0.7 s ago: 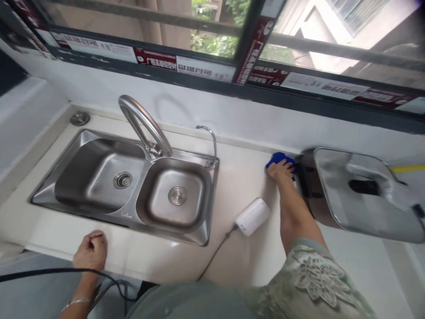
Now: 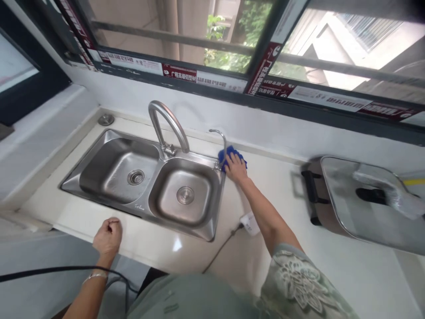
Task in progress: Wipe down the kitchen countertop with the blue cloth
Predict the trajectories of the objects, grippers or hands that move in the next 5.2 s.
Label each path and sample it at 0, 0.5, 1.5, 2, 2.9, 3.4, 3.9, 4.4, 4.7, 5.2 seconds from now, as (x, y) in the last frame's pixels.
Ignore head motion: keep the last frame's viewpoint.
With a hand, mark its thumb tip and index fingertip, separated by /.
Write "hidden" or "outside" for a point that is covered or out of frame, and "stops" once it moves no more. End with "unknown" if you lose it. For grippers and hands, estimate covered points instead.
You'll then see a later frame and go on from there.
blue cloth: (232, 159) (214, 191) (165, 138) (164, 138) (190, 151) (239, 177) (239, 170) (252, 159) (231, 160) (223, 190)
right hand: (225, 166)/(226, 155) (214, 191)/(213, 186) (168, 141)/(168, 138) (169, 142)/(166, 138) (189, 156)/(191, 152) (243, 177)/(238, 174) (239, 178)/(240, 168) (245, 160)/(250, 154) (228, 167)/(230, 157) (218, 199)/(221, 187)

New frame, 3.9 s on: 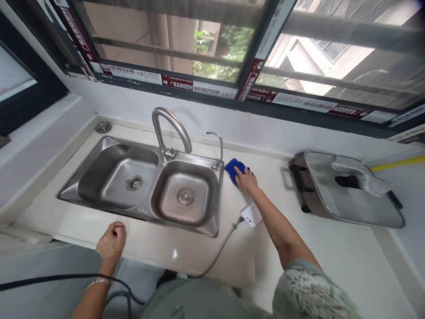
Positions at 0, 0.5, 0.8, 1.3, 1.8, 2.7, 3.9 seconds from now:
blue cloth: (236, 170) (246, 160) (227, 161) (223, 189) (205, 214) (136, 248) (105, 247)
left hand: (117, 227)/(121, 227) (117, 229)/(121, 229) (117, 228)/(121, 228) (119, 228)/(123, 226) (121, 230)/(126, 225) (96, 312)/(107, 303) (98, 301)/(108, 291)
right hand: (237, 177)/(237, 168) (240, 161)/(244, 155) (226, 168)/(226, 159) (219, 198)/(220, 187) (206, 223)/(205, 211) (144, 258)/(134, 250) (111, 255)/(102, 249)

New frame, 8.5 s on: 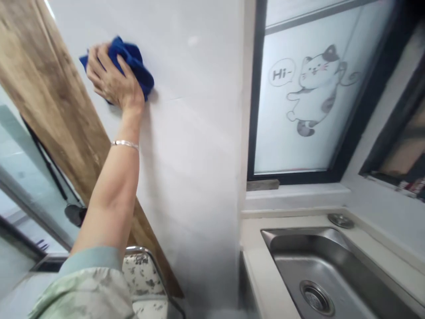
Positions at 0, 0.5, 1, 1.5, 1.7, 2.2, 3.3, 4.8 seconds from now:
blue cloth: (125, 69) (236, 27) (225, 181) (201, 191) (162, 167) (165, 211) (235, 202) hidden
left hand: (112, 57)/(96, 47) (242, 1)/outside (230, 188)/(241, 181) (204, 197)/(214, 194) (168, 174)/(172, 166) (169, 211)/(168, 205) (238, 212)/(252, 210) unknown

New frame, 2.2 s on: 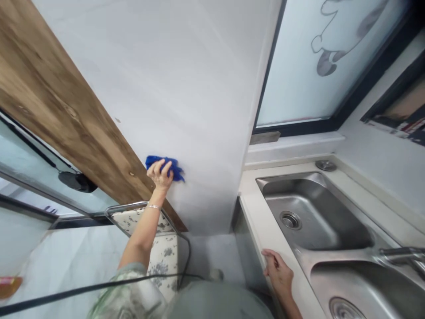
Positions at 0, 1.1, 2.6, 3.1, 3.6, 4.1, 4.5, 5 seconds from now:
blue cloth: (166, 168) (238, 153) hidden hidden (97, 7) (223, 169) (232, 188) (199, 198)
left hand: (170, 169)/(168, 164) (242, 163)/(255, 159) unknown

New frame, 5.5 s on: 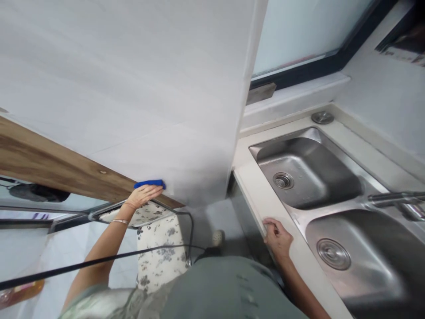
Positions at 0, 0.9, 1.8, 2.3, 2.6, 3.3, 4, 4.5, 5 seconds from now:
blue cloth: (150, 185) (230, 156) (143, 52) (266, 183) (270, 197) (268, 199) (243, 142) (246, 162) (282, 237)
left hand: (151, 194)/(163, 192) (229, 170)/(238, 170) (146, 68)/(144, 54) (263, 182)/(270, 178) (253, 199)/(262, 189) (155, 167)/(151, 151) unknown
right hand: (270, 225)/(265, 222) (271, 221)/(265, 221) (272, 226)/(265, 224) (283, 239)/(274, 236) (291, 230)/(286, 216) (257, 208)/(257, 195) (235, 143)/(235, 139) (242, 168)/(237, 162) (274, 245)/(272, 231)

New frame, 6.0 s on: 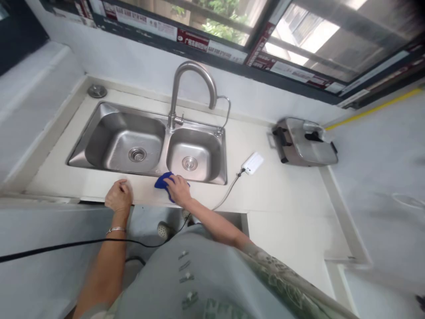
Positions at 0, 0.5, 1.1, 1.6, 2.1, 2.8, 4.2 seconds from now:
blue cloth: (168, 183) (266, 206) (251, 184) (250, 201) (236, 191) (248, 207) (260, 189)
left hand: (121, 186)/(123, 182) (119, 191)/(120, 182) (193, 235)/(193, 232) (219, 207)/(216, 207) (212, 194)/(210, 193) (211, 191)/(206, 190) (236, 154)/(234, 147)
right hand: (167, 185)/(164, 179) (272, 207)/(271, 201) (246, 190)/(247, 181) (250, 208)/(249, 200) (232, 199)/(234, 190) (252, 217)/(247, 208) (254, 195)/(256, 186)

